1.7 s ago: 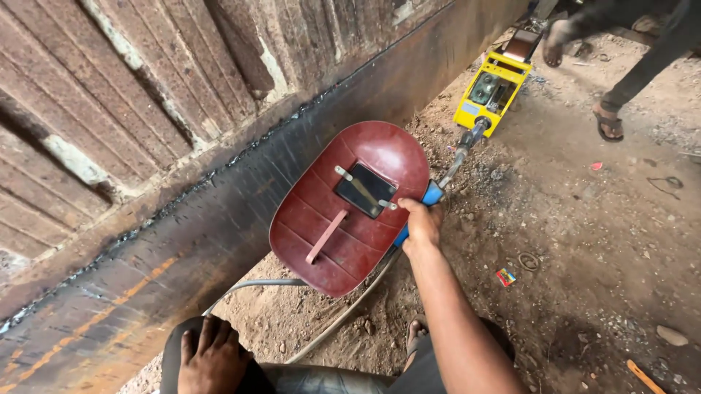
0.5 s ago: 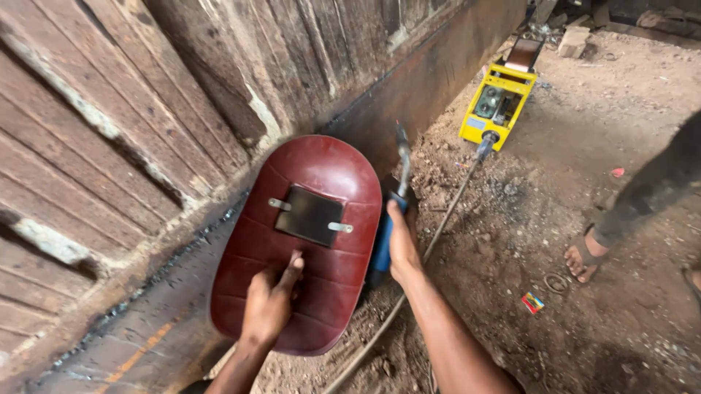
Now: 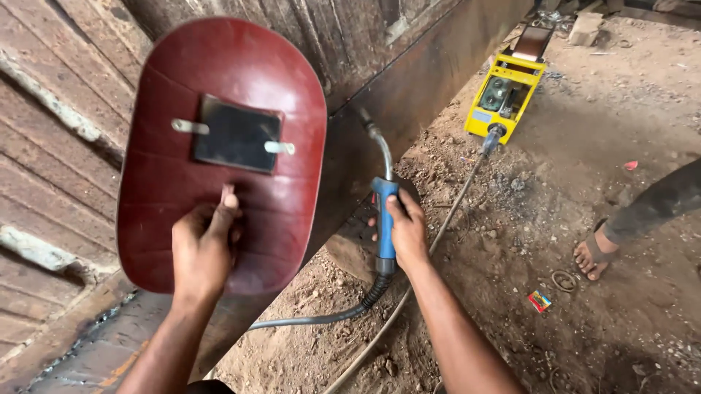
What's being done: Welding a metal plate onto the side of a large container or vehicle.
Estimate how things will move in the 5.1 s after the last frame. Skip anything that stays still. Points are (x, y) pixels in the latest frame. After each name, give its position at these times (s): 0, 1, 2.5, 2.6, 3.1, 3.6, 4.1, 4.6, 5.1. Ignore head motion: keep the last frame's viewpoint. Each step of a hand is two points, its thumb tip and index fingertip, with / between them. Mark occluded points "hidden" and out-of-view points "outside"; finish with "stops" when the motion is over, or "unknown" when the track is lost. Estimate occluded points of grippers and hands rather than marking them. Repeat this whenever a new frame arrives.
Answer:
dark red handheld welding shield: (222, 156) (281, 164) (324, 165) stops
blue-handled welding torch: (384, 197) (383, 203) (383, 250) stops
left hand: (231, 196)/(241, 226) (279, 192)/(281, 219) (315, 204)/(308, 228) stops
right hand: (391, 197)/(386, 186) (389, 196)/(380, 191) (381, 205)/(383, 189) (382, 206)/(379, 193) (385, 204)/(377, 198) (384, 209)/(376, 204) (386, 203)/(378, 196) stops

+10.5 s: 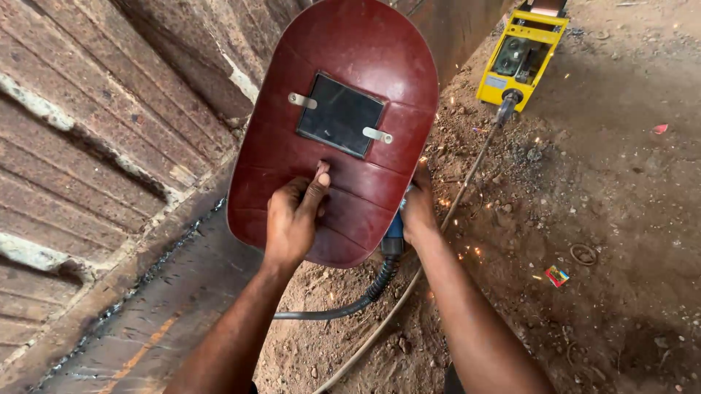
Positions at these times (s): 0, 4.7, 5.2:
dark red handheld welding shield: (333, 135) (480, 235) (473, 222)
blue-handled welding torch: (394, 228) (558, 269) (544, 240)
right hand: (397, 178)/(392, 161) (515, 268)/(515, 261) (511, 249)/(520, 234)

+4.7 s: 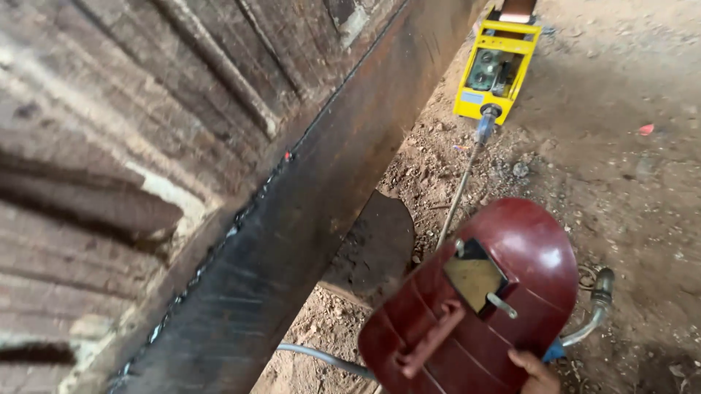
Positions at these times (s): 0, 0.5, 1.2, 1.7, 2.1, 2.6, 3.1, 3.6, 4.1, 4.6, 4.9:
dark red handheld welding shield: (471, 306) (464, 295) (424, 275) (383, 317) (349, 321) (248, 303) (192, 270) (193, 260) (272, 242) (346, 233) (345, 235)
blue-handled welding torch: (554, 349) (540, 319) (502, 298) (482, 320) (449, 307) (430, 267) (400, 259) (389, 250) (392, 255) (403, 305) (404, 309)
right hand: (512, 348)/(509, 335) (507, 331)/(514, 309) (467, 305)/(465, 281) (443, 331)/(450, 301) (414, 327)/(421, 300) (435, 265)/(426, 262) (408, 247)/(393, 244) (398, 237)/(384, 233) stops

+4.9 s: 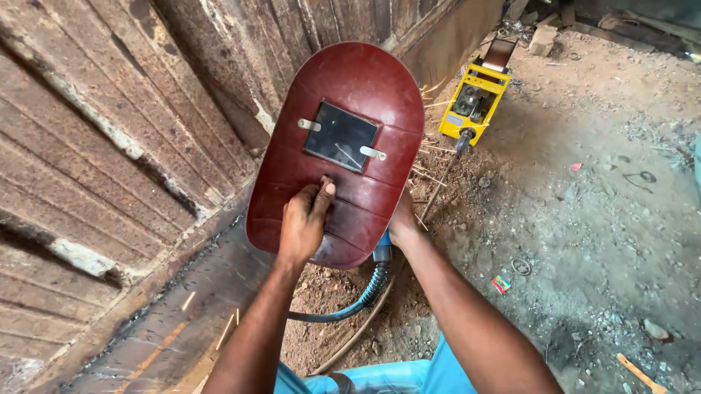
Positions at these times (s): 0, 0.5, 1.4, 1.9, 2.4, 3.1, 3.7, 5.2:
right hand: (379, 180)/(369, 180) (382, 180)/(370, 183) (388, 176)/(377, 175) (382, 179)/(373, 180) (387, 176)/(376, 179) stops

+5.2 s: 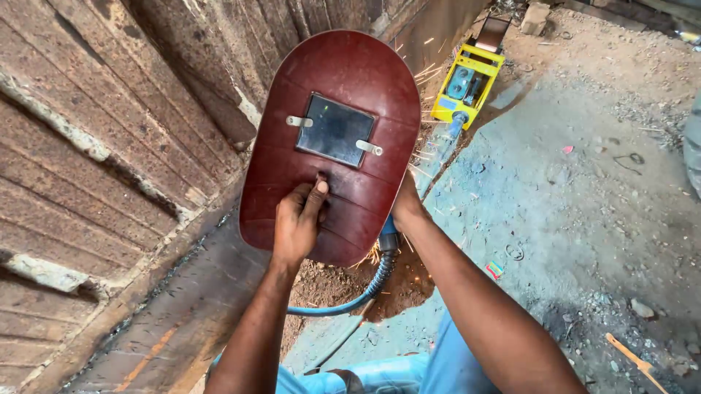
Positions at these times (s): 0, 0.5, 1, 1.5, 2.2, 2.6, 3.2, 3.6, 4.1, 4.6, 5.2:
right hand: (383, 164)/(370, 166) (383, 165)/(371, 166) (379, 165)/(368, 166) (379, 168)/(369, 170) (380, 164)/(370, 169) (385, 166)/(375, 171) (382, 168)/(372, 169) (388, 170)/(384, 169) (382, 169)/(370, 172) stops

